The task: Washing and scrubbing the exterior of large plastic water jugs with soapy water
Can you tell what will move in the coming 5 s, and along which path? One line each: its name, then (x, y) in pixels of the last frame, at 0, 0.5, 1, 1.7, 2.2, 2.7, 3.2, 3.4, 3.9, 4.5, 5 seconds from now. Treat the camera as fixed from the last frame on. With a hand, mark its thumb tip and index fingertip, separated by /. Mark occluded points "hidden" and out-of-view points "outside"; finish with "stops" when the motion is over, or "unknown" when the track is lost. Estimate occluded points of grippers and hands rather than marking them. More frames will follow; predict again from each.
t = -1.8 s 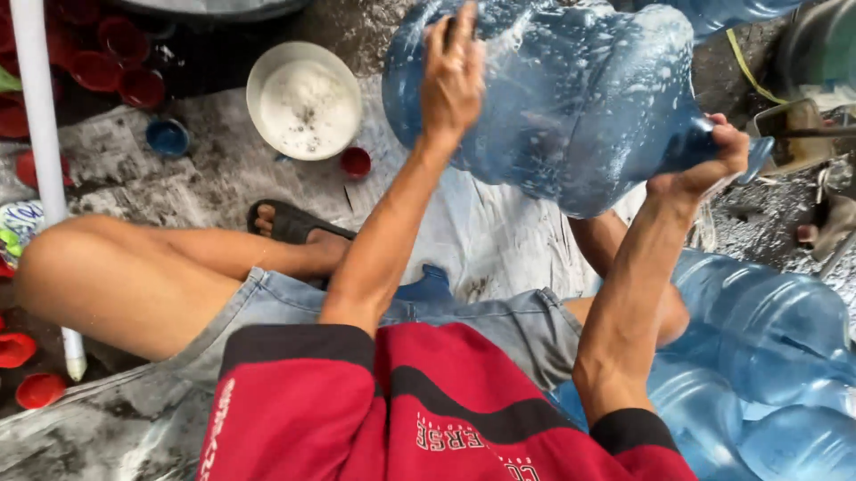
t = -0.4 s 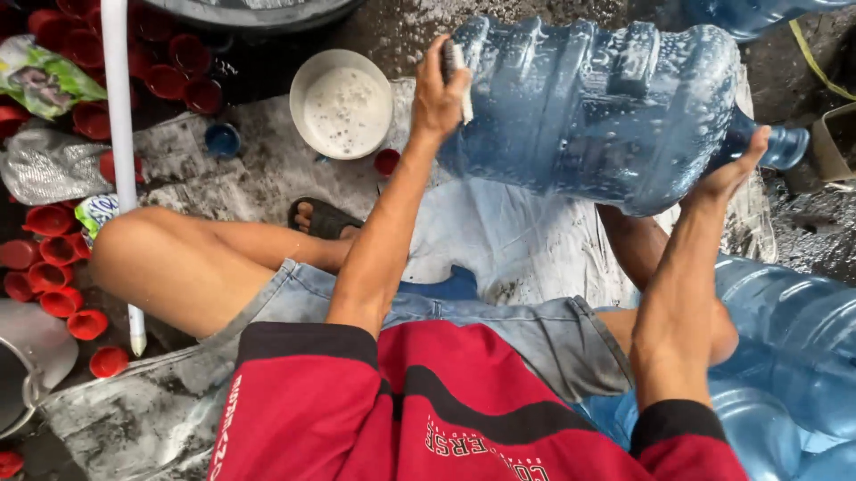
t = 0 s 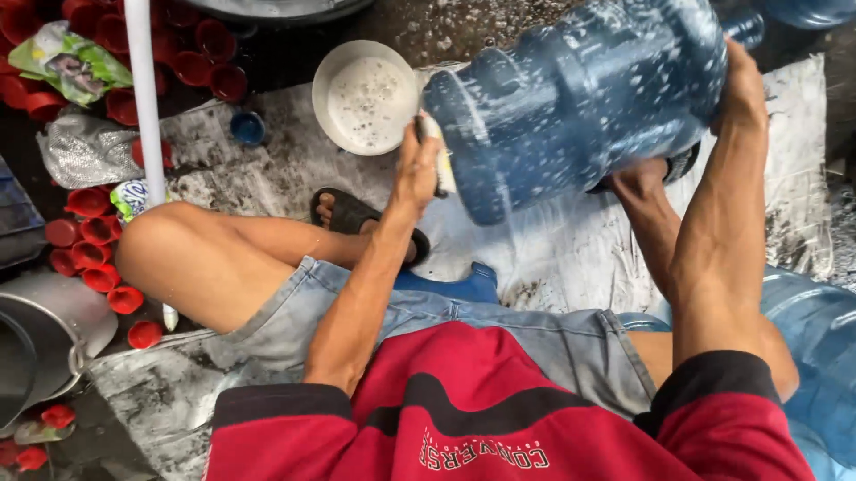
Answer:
large blue plastic water jug: (578, 107) (571, 96) (573, 94) (596, 117) (592, 100) (594, 100) (592, 84) (582, 85) (573, 79) (565, 111) (571, 109)
small black hand scrub brush: (435, 154) (369, 70) (510, 138) (463, 73) (487, 160) (504, 44) (581, 85) (508, 10) (520, 1) (537, 125) (641, 138)
left hand: (442, 132)/(424, 110) (386, 78)/(375, 62) (515, 136)/(525, 104) (480, 102)/(480, 68) (506, 166)/(508, 127) (528, 74)/(537, 43) (595, 99)/(608, 56) (546, 15)/outside (528, 17)/outside (544, 129)/(521, 78) (533, 141)/(541, 104)
right hand: (760, 21)/(726, 20) (508, 89)/(532, 47) (537, 110)/(545, 71) (554, 177)/(566, 137) (560, 162)/(607, 177) (551, 179)/(617, 185) (559, 186)/(618, 151) (550, 174)/(620, 149) (535, 163)/(602, 152) (503, 176)/(568, 106) (612, 145)/(652, 128)

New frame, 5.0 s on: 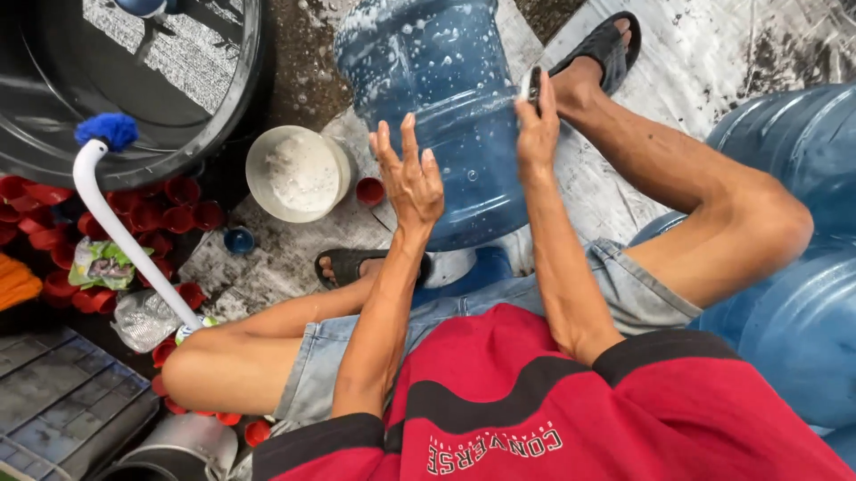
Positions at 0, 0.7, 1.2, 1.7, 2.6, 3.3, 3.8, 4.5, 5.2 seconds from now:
large blue plastic water jug: (436, 114) (413, 129) (407, 134) (409, 133) (405, 136) (402, 128) (413, 121) (408, 132) (409, 128)
small black hand scrub brush: (532, 88) (483, 114) (468, 157) (500, 140) (486, 129) (463, 172) (499, 180) (459, 57) (487, 111)
left hand: (425, 156)/(407, 126) (377, 174)/(361, 145) (368, 177)/(354, 148) (364, 181)/(350, 153) (398, 158)/(377, 132) (398, 159)/(371, 134) (385, 159)/(358, 134) (377, 166)/(350, 141) (379, 147)/(344, 122)
right hand: (510, 109)/(537, 74) (490, 124)/(503, 90) (481, 167)/(486, 132) (501, 141)/(504, 110) (493, 138)/(501, 103) (468, 198)/(458, 167) (492, 202)/(500, 170) (448, 85)/(450, 47) (491, 111)/(499, 84)

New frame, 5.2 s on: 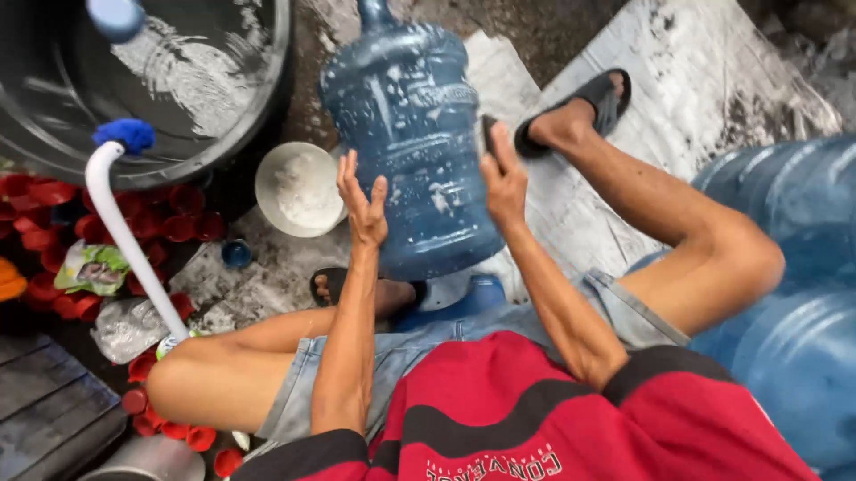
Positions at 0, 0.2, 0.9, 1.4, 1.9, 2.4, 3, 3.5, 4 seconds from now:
large blue plastic water jug: (415, 147) (425, 152) (443, 173) (433, 168) (447, 146) (449, 162) (455, 167) (427, 180) (445, 164)
small black hand scrub brush: (488, 138) (503, 155) (461, 44) (424, 63) (517, 114) (532, 178) (497, 171) (398, 180) (352, 215)
left hand: (384, 163)/(353, 137) (392, 182)/(363, 157) (459, 168)/(434, 128) (431, 174)/(402, 138) (406, 146)/(400, 113) (401, 181)/(382, 155) (403, 165)/(388, 140) (418, 182)/(371, 150) (362, 221)/(340, 196)
right hand: (491, 138)/(500, 114) (500, 151)/(509, 132) (446, 79)/(427, 53) (426, 98)/(415, 66) (518, 127)/(523, 97) (520, 198)/(529, 173) (465, 202)/(470, 174) (427, 279)/(436, 189) (453, 224)/(468, 186)

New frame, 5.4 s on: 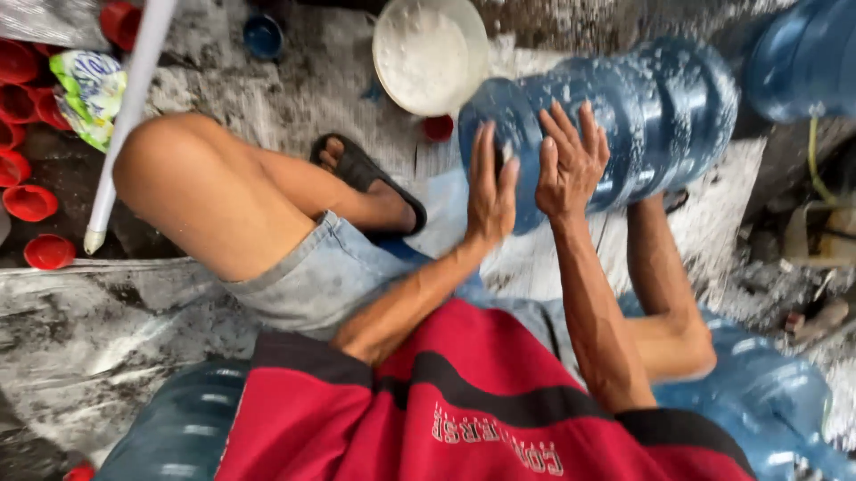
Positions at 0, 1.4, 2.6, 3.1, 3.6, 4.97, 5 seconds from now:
large blue plastic water jug: (599, 134) (615, 130) (642, 149) (627, 135) (604, 125) (632, 135) (635, 130)
small black hand scrub brush: (499, 154) (560, 179) (524, 113) (566, 202) (549, 120) (507, 83) (492, 56)
left hand: (502, 153)/(482, 122) (571, 193)/(597, 157) (535, 131)/(529, 101) (567, 213)/(580, 188) (570, 144)/(580, 108) (516, 86)/(515, 60) (508, 78)/(507, 55)
right hand: (546, 136)/(543, 106) (582, 209)/(610, 199) (601, 174)/(669, 190) (581, 179)/(662, 188) (569, 182)/(614, 181) (609, 209)/(625, 202) (609, 207)/(626, 206)

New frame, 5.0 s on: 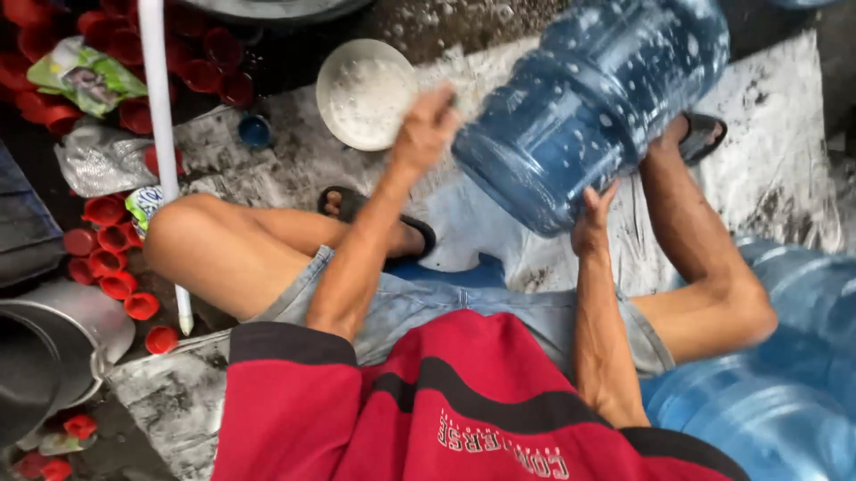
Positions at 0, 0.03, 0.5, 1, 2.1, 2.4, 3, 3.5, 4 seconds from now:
large blue plastic water jug: (593, 107) (595, 101) (583, 117) (581, 124) (584, 133) (582, 133) (563, 123) (557, 121) (552, 112)
small black hand scrub brush: (441, 107) (420, 90) (385, 93) (444, 105) (516, 169) (511, 176) (511, 141) (560, 150) (384, 86)
left hand: (446, 107)/(444, 84) (438, 103)/(437, 83) (398, 110)/(392, 85) (461, 117)/(461, 95) (518, 164)/(519, 130) (511, 173)/(507, 137) (531, 156)/(518, 116) (552, 143)/(562, 103) (384, 77)/(382, 58)
right hand: (589, 188)/(619, 174) (590, 186)/(623, 177) (541, 157)/(626, 163) (551, 166)/(631, 175) (553, 179)/(634, 171) (560, 184)/(632, 174) (601, 167)/(607, 165) (580, 155)/(620, 157) (605, 151)/(626, 145)

